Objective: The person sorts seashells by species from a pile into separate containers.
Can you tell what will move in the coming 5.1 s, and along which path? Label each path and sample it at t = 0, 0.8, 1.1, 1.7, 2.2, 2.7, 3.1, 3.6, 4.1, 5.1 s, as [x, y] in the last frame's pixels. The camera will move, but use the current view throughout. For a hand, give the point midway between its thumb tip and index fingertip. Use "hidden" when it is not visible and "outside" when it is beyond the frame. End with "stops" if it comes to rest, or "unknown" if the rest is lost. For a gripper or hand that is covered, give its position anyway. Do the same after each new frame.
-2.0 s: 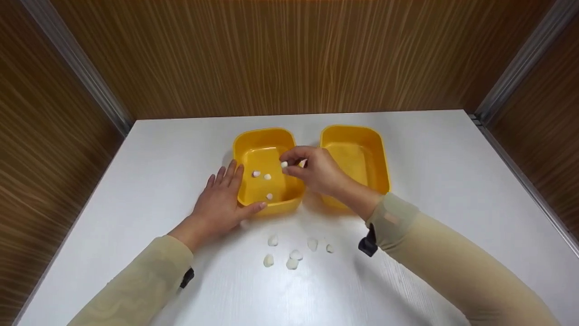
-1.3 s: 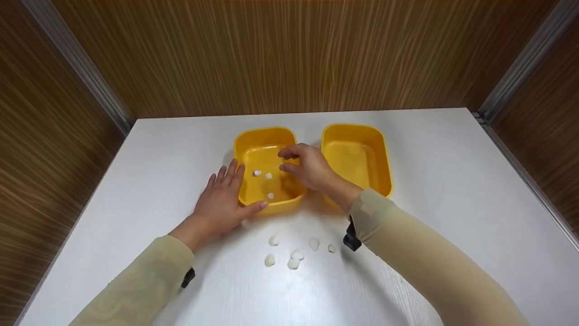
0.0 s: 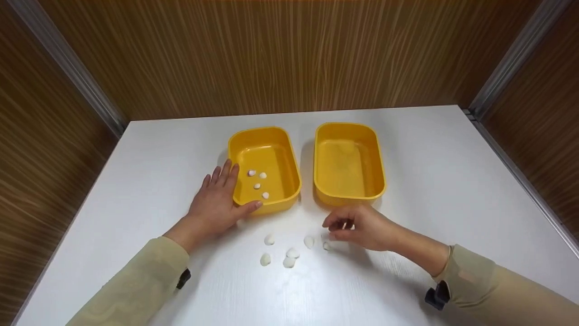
small white seashell: [327, 245] [326, 246] [326, 246] [328, 247] [328, 247] [328, 246] [329, 246] [330, 246] [333, 243] [318, 198]
right hand: [332, 232] [332, 245] [332, 247] [332, 247] [334, 248] [333, 247] [334, 246] [334, 247] [335, 245] [321, 201]

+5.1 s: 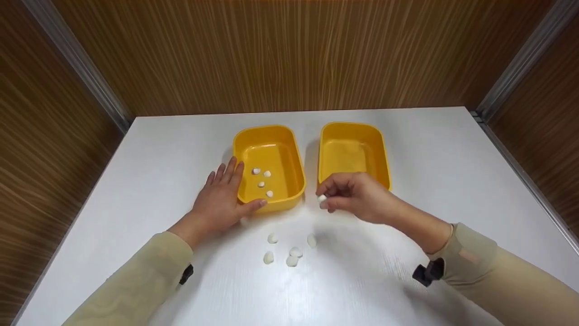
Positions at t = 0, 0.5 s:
small white seashell: [322, 198] [298, 167]
right hand: [325, 202] [302, 168]

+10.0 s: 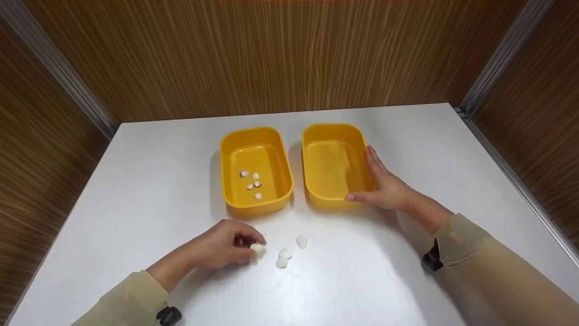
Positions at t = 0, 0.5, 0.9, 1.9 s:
larger white clam shell: [258, 248] [273, 211] [297, 168] [332, 155]
left hand: [266, 249] [282, 213] [306, 169] [339, 152]

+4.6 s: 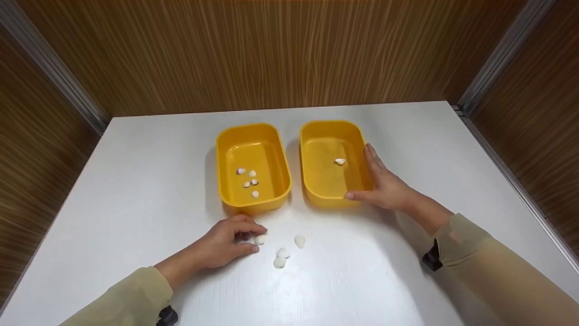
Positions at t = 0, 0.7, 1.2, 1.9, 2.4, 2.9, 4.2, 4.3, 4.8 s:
larger white clam shell: [260, 240] [260, 241] [259, 239] [263, 239] [262, 239] [262, 237] [323, 158] [326, 157] [330, 155]
left hand: [269, 239] [267, 241] [267, 237] [271, 238] [272, 240] [272, 238] [332, 158] [335, 157] [338, 154]

